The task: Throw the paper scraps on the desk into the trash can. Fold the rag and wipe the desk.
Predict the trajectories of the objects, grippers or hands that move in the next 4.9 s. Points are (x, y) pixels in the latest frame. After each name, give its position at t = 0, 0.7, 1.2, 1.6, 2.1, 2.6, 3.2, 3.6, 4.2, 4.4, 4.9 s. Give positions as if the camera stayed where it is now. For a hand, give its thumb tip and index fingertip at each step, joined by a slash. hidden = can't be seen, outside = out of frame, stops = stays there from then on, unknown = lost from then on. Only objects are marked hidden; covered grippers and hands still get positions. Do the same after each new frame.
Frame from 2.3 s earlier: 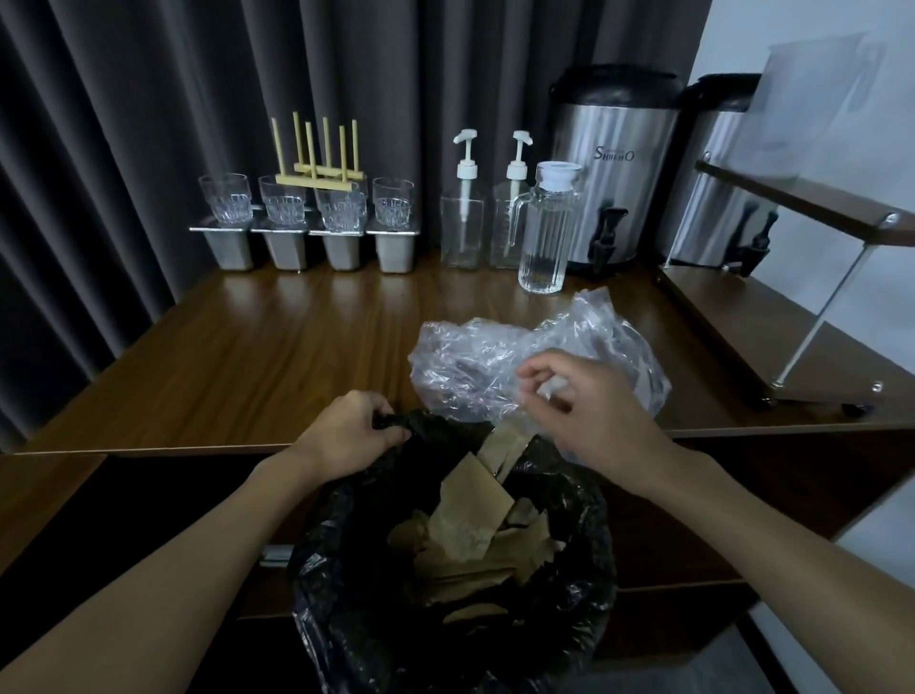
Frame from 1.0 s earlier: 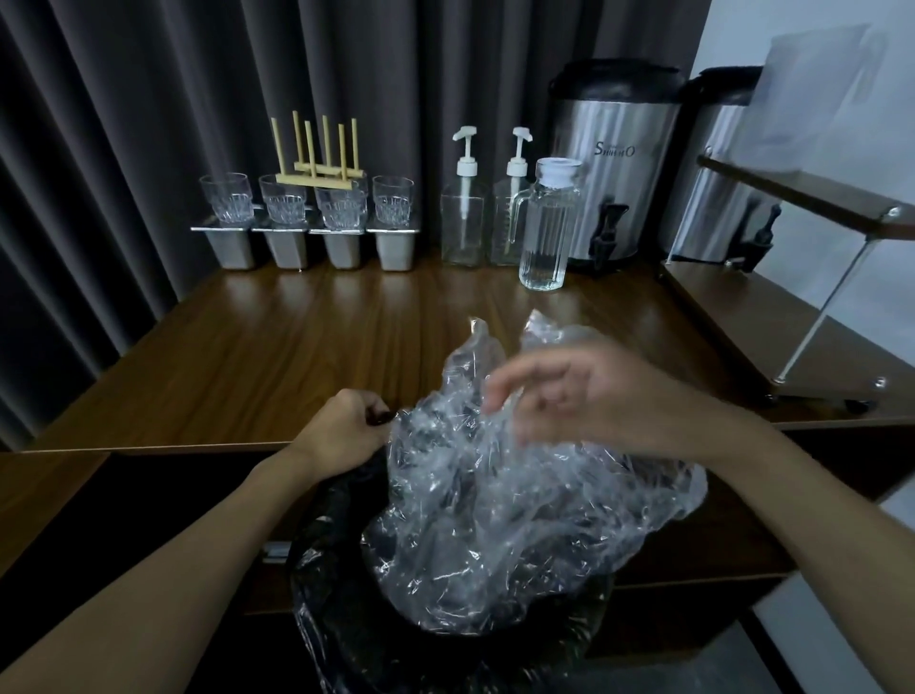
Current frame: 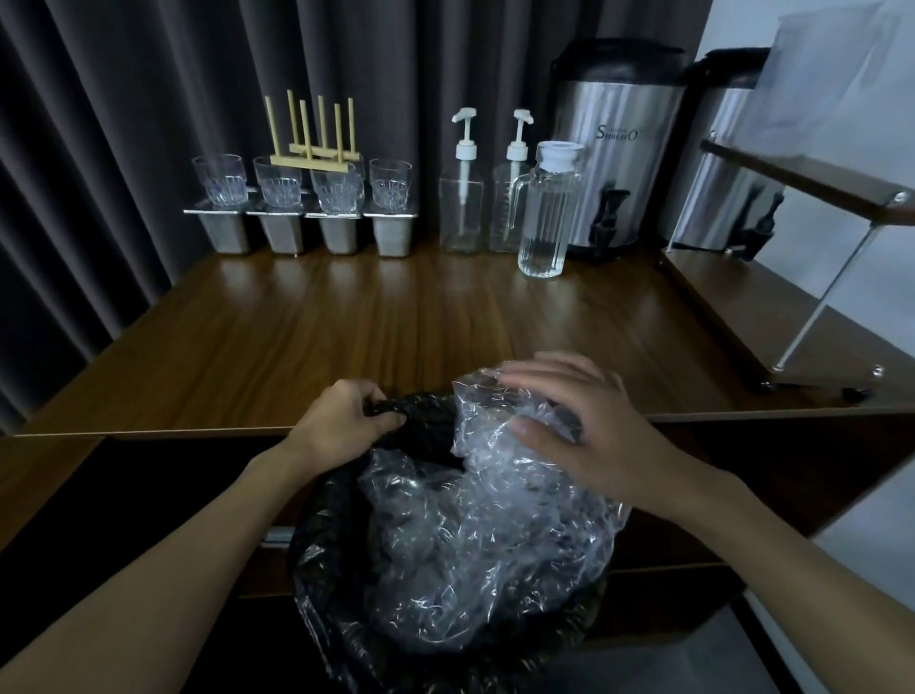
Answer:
trash can with black liner: (449, 551) (455, 551) (448, 549) (463, 544) (432, 548) (377, 664) outside outside outside outside outside
crumpled clear plastic bag: (489, 522) (458, 539) (443, 536) (457, 518) (414, 517) (299, 685) stops
left hand: (402, 416)/(386, 422) (402, 420)/(387, 424) (403, 422)/(388, 426) (392, 422)/(374, 429) (320, 457)/(297, 468) (214, 657)/(188, 686) outside outside outside outside outside
right hand: (507, 419)/(492, 372) (419, 525)/(415, 465) (436, 598)/(412, 486) (449, 568)/(473, 454) (452, 530)/(452, 464) (471, 578)/(465, 574) (384, 651)/(382, 620) (392, 657)/(384, 628) (391, 649)/(389, 619) (379, 636)/(373, 611) outside

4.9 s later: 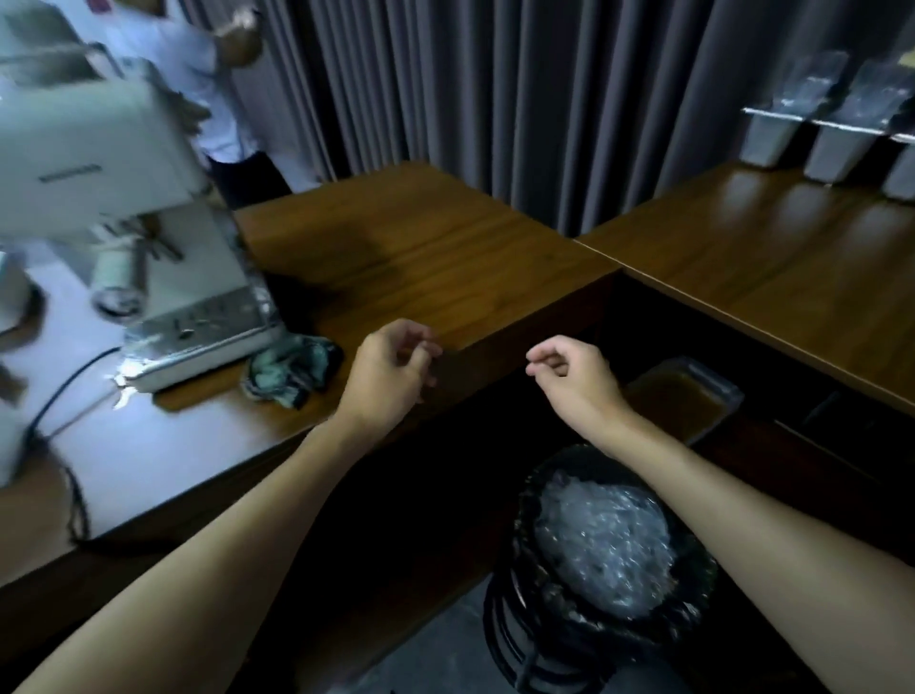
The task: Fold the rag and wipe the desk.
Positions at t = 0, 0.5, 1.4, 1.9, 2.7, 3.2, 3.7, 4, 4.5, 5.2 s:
green knitted rag: (290, 368) (310, 371) (400, 319) (418, 317) (421, 308) (436, 309) (432, 309) (442, 311) (411, 259) (420, 304)
left hand: (427, 339)/(439, 337) (268, 358)/(267, 342) (369, 296)/(350, 291) (392, 307)/(371, 308) (364, 265)/(347, 254) (372, 304)/(371, 295) (356, 291)/(357, 290) (402, 286)/(382, 316) (309, 201)/(314, 205) (359, 300)/(360, 303)
right hand: (532, 365)/(525, 361) (307, 355)/(312, 333) (405, 299)/(411, 289) (427, 284)/(443, 293) (432, 279)/(428, 268) (450, 270)/(440, 270) (419, 271)/(421, 276) (406, 270)/(426, 283) (473, 178)/(477, 200) (458, 280)/(458, 274)

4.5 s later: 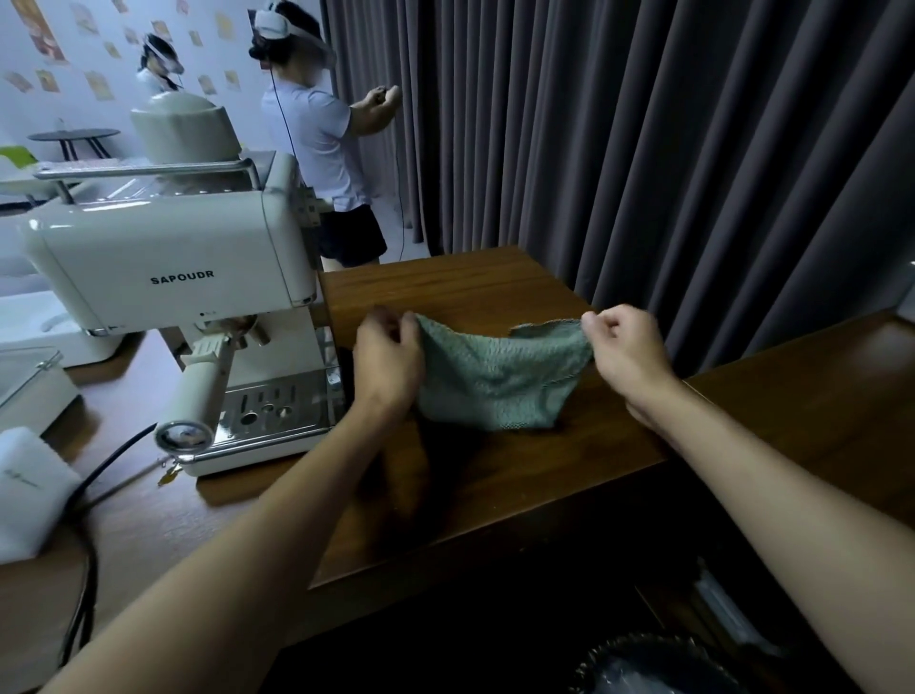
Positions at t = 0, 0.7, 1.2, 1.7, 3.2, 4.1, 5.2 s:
green knitted rag: (497, 375) (496, 418) (506, 367) (500, 441) (456, 450) (462, 437) (482, 467)
left hand: (408, 308)/(412, 312) (433, 410)/(433, 412) (430, 332)/(433, 335) (453, 432)/(453, 418) (433, 432)/(425, 420) (447, 450)/(440, 429) (478, 503)/(460, 457)
right hand: (588, 311)/(587, 332) (546, 409)/(546, 400) (582, 340)/(581, 345) (550, 411)/(558, 387) (463, 425)/(463, 399) (477, 447)/(471, 423) (499, 473)/(489, 441)

